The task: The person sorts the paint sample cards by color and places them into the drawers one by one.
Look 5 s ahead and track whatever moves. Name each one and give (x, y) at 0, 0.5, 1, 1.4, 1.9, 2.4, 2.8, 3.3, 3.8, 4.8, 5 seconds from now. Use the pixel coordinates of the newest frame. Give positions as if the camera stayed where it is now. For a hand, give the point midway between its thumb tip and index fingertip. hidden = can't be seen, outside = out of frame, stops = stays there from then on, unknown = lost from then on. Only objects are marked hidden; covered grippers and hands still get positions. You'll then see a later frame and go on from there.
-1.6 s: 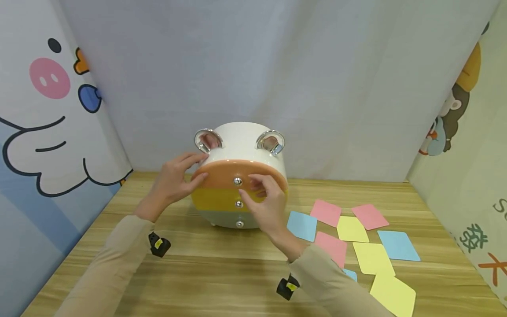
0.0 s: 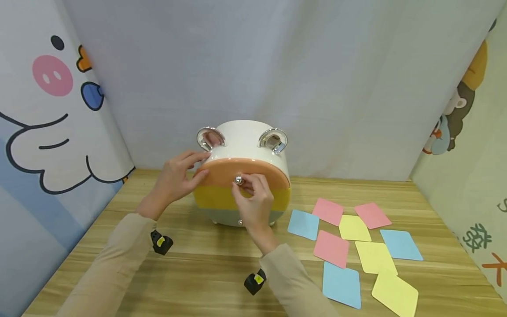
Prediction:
orange drawer with silver knob: (241, 173) (240, 178) (239, 185) (239, 192) (237, 196) stops
pink paint sample card: (331, 249) (331, 249) (331, 249) (331, 249) (331, 249) (331, 249) (331, 249) (331, 249) (331, 249) (333, 244) (336, 236)
right hand: (235, 178) (236, 183) (235, 194) (233, 203) (232, 210) (231, 214) (233, 214) (281, 208) (322, 232) (328, 241) (331, 235)

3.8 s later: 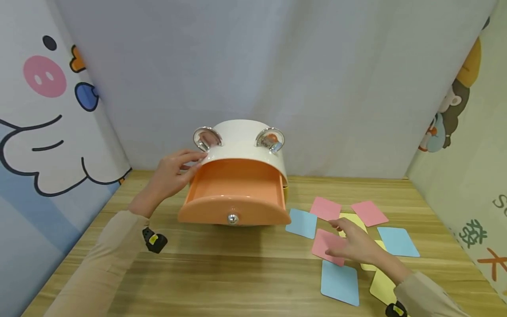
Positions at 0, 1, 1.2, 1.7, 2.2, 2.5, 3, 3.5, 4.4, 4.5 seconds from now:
pink paint sample card: (326, 246) (331, 243) (333, 235) (331, 206) (305, 179) (282, 180) (260, 182) (252, 194) stops
right hand: (319, 231) (326, 239) (329, 233) (328, 204) (304, 181) (281, 181) (263, 184) (261, 184) (305, 173) (310, 174)

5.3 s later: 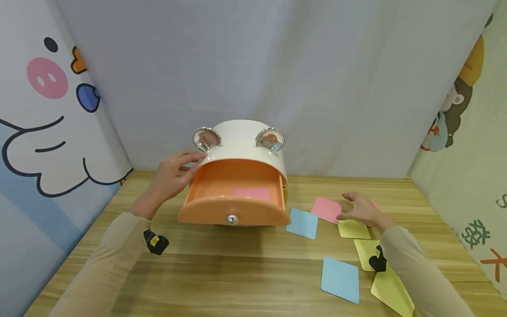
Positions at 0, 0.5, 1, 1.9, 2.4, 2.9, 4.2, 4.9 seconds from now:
pink paint sample card: (326, 210) (326, 209) (327, 209) (338, 202) (335, 189) (317, 180) (259, 190) (258, 195)
right hand: (331, 203) (326, 209) (326, 208) (342, 191) (341, 176) (324, 166) (270, 179) (284, 169)

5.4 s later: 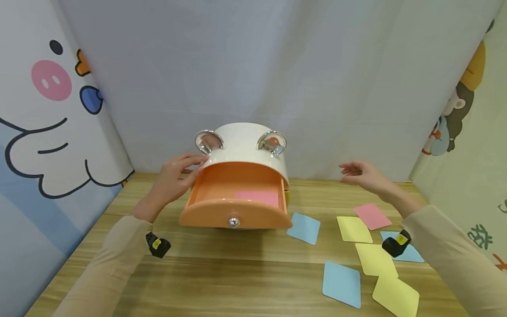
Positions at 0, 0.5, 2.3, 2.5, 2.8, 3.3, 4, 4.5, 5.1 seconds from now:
pink paint sample card: (373, 217) (373, 217) (375, 213) (373, 206) (369, 194) (349, 169) (288, 155) (249, 163) (219, 182)
right hand: (331, 171) (363, 191) (378, 208) unknown

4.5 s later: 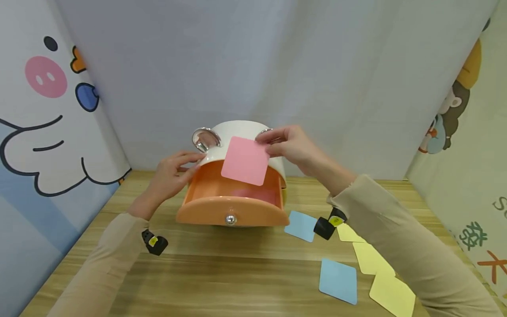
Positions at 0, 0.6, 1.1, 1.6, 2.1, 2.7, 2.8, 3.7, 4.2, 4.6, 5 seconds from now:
orange drawer with silver knob: (233, 201) (233, 201) (233, 201) (233, 201) (233, 201) (233, 201) (233, 201) (231, 199) (235, 187) (236, 179) (237, 174)
pink paint sample card: (246, 161) (216, 180) (216, 193) (216, 193) (216, 193) (216, 193) (216, 193) (216, 193) hidden hidden hidden
right hand: (257, 146) (227, 164) (226, 170) (240, 168) (235, 214) (232, 224) (232, 221) (227, 215) (233, 198) (234, 187) (235, 181)

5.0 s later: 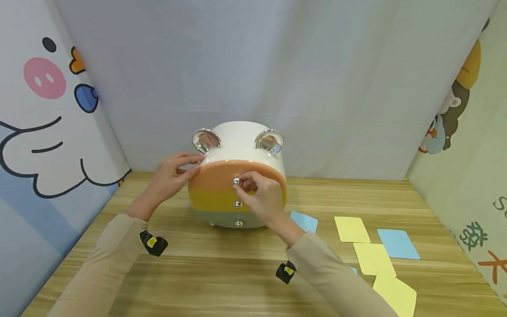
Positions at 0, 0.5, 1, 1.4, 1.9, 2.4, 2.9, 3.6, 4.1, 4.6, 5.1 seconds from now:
yellow drawer with silver knob: (237, 201) (237, 201) (237, 201) (237, 201) (237, 201) (237, 201) (237, 202) (236, 215) (234, 225) (232, 230) (234, 231)
right hand: (235, 182) (235, 182) (238, 200) (236, 203) (235, 203) (235, 203) (235, 204) (234, 225) (231, 241) (230, 248) (230, 251)

